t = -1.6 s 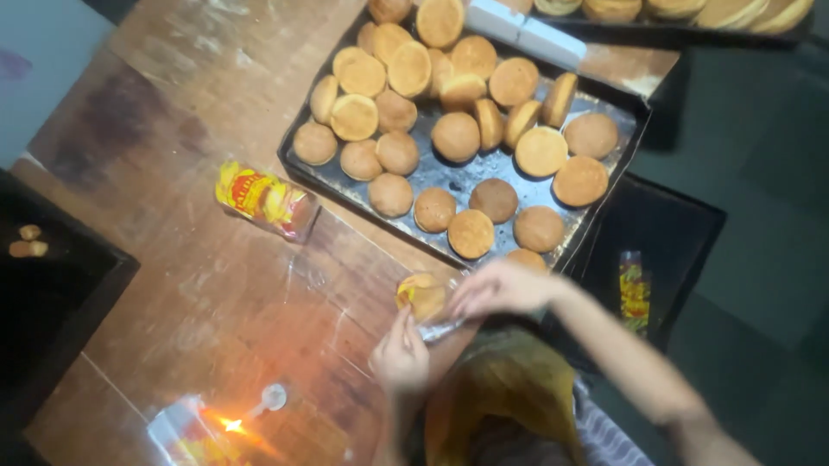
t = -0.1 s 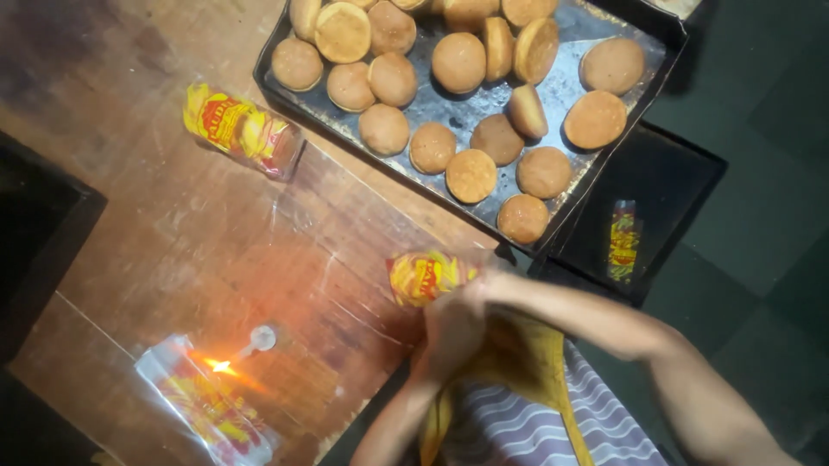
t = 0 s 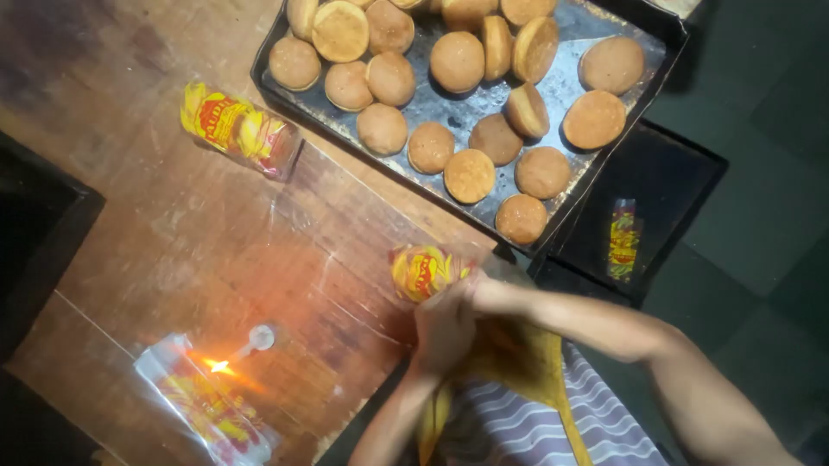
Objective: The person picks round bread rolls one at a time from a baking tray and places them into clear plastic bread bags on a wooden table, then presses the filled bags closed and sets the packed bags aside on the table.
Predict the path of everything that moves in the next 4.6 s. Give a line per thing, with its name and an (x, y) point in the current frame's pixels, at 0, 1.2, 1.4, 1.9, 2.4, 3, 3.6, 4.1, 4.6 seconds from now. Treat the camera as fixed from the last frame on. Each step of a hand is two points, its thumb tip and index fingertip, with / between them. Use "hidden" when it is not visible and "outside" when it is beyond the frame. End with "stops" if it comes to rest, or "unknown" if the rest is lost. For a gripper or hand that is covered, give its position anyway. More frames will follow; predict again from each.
clear printed plastic bread bag: (427, 274) (412, 278) (398, 279) (413, 297) (416, 275) (414, 268) (405, 268) (396, 273) (398, 273)
round bread roll: (595, 120) (505, 214) (428, 299) (422, 283) (417, 268) (411, 260) hidden hidden hidden
round bread roll: (611, 65) (611, 65) (611, 65) (611, 65) (622, 63) (552, 125) (474, 212) (428, 263) (433, 283)
left hand: (471, 294)/(479, 290) (386, 290)/(387, 284) (398, 293)/(400, 282) (446, 291)/(447, 278) (383, 303)/(380, 293) (389, 293)/(387, 294) (412, 288)/(400, 279) (421, 284)/(410, 261) (428, 281)/(417, 272)
right hand: (447, 301)/(437, 292) (527, 233)/(501, 195) (447, 315)/(426, 282) (443, 308)/(433, 300) (576, 110)/(574, 46) (598, 78)/(525, 104) (502, 167)/(439, 197) (455, 239)/(431, 232) (439, 272)/(425, 259)

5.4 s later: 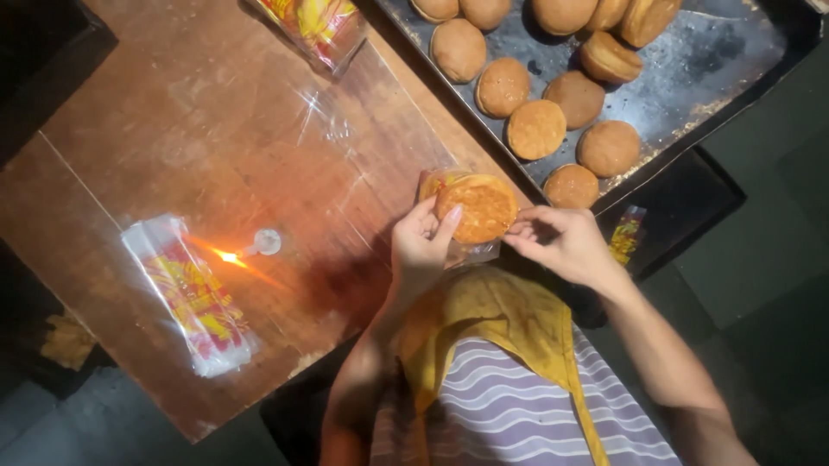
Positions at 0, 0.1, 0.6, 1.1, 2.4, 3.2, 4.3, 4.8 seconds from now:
clear printed plastic bread bag: (456, 214) (456, 214) (457, 206) (461, 212) (452, 204) (443, 229) (424, 241) (420, 272)
round bread roll: (477, 210) (478, 211) (485, 207) (593, 173) (467, 203) (446, 222) hidden hidden
round bread roll: outside outside outside outside outside outside (431, 238) (432, 285)
left hand: (457, 214)/(457, 196) (460, 215)/(458, 198) (467, 211)/(457, 193) (458, 225)/(445, 197) (432, 234)/(433, 224) (413, 255)/(408, 246) (427, 264)/(425, 248) (390, 297)/(400, 282)
right hand: (515, 238)/(515, 220) (510, 235)/(517, 222) (566, 234)/(554, 213) (577, 212)/(571, 159) (485, 208)/(480, 190) outside (462, 260)/(469, 224) (478, 276)/(475, 269)

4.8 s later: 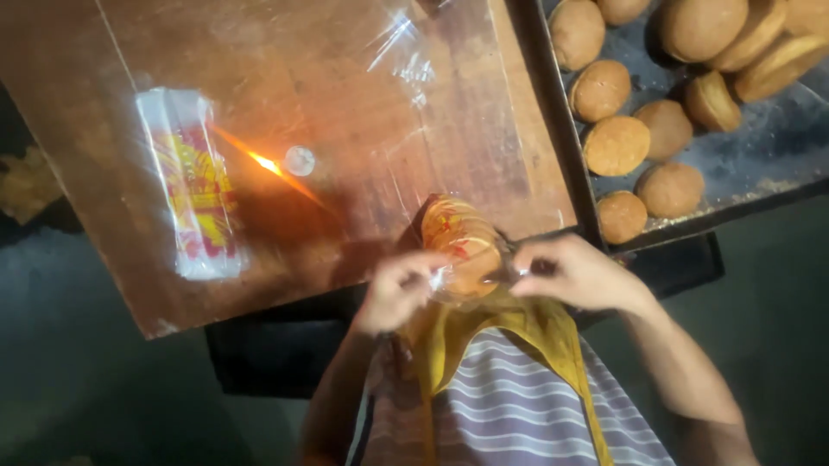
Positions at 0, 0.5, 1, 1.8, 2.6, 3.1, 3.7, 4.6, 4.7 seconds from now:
round bread roll: (468, 265) (460, 255) (461, 250) (460, 262) (462, 251) (451, 266) (459, 258) (453, 254) (450, 251)
left hand: (421, 262)/(433, 252) (423, 210)/(455, 207) (418, 228)/(423, 209) (499, 344)/(497, 323) (435, 257)/(433, 241) (432, 269)/(427, 246) (430, 249)/(437, 200) (475, 286)/(457, 213) (477, 287)/(459, 214)
right hand: (522, 272)/(517, 264) (465, 196)/(435, 204) (499, 223)/(476, 209) (484, 231)/(488, 223) (517, 260)/(507, 226) (501, 276)/(502, 248) (515, 262)/(509, 247) (473, 265)/(464, 240) (480, 281)/(465, 261)

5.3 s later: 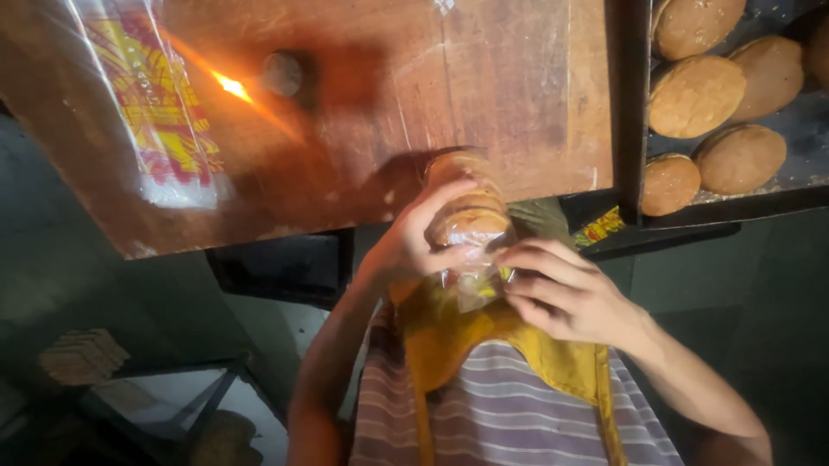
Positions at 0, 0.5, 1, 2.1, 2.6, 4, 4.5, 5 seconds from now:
clear printed plastic bread bag: (468, 220) (461, 216) (467, 231) (389, 157) (388, 163) outside outside outside
clear printed plastic bread bag: hidden hidden hidden hidden hidden (139, 114) (139, 114) (151, 101)
left hand: (470, 250)/(472, 178) (470, 241)/(469, 221) (472, 211)/(476, 204) (332, 89)/(361, 72) (340, 97)/(364, 85) outside (245, 138)/(244, 150) (133, 132)/(141, 129)
right hand: (511, 306)/(503, 287) (480, 260)/(475, 253) (489, 219)/(484, 200) (285, 87)/(297, 94) (279, 108)/(297, 114) (513, 107)/(507, 89) (512, 106)/(507, 95) (413, 128)/(407, 114)

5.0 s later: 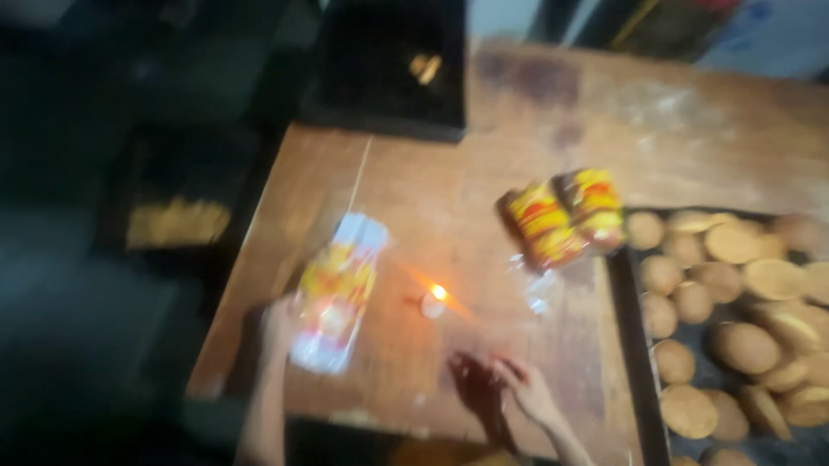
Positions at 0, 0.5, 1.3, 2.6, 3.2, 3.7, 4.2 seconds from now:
clear printed plastic bread bag: (334, 287) (386, 346) (589, 394) (562, 385) (599, 374) (601, 387) (588, 389)
round bread roll: hidden hidden (794, 377) (794, 377) (794, 377) (784, 379) (790, 415)
left hand: (299, 299)/(299, 301) (400, 389)/(390, 377) (544, 399)/(540, 400) (556, 445)/(564, 428) (578, 353)/(588, 345) (574, 371)/(575, 363) (564, 359)/(564, 350)
right hand: (498, 366)/(490, 359) (396, 381)/(391, 368) (587, 432)/(595, 415) (507, 360)/(504, 349) (669, 405)/(660, 386) (768, 376)/(784, 352) (816, 465)/(753, 385)

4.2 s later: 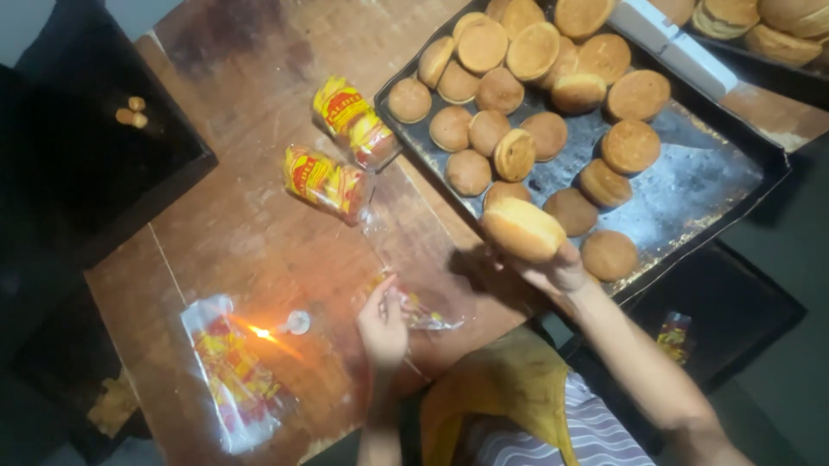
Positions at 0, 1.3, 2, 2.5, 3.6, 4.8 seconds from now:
clear printed plastic bread bag: (414, 308) (479, 287) (472, 299) (465, 292) (456, 325) (452, 321)
round bread roll: (523, 229) (460, 272) (468, 285) (460, 276) hidden hidden
round bread roll: (631, 146) (631, 146) (631, 146) (595, 172) hidden (452, 317)
round bread roll: (505, 195) (505, 195) (505, 195) (505, 195) (505, 195) (516, 181)
right hand: (556, 261)/(508, 208) (449, 357)/(434, 342) (575, 190)/(598, 176) (636, 152)/(585, 145) (477, 335)/(467, 321) (516, 181)/(512, 167)

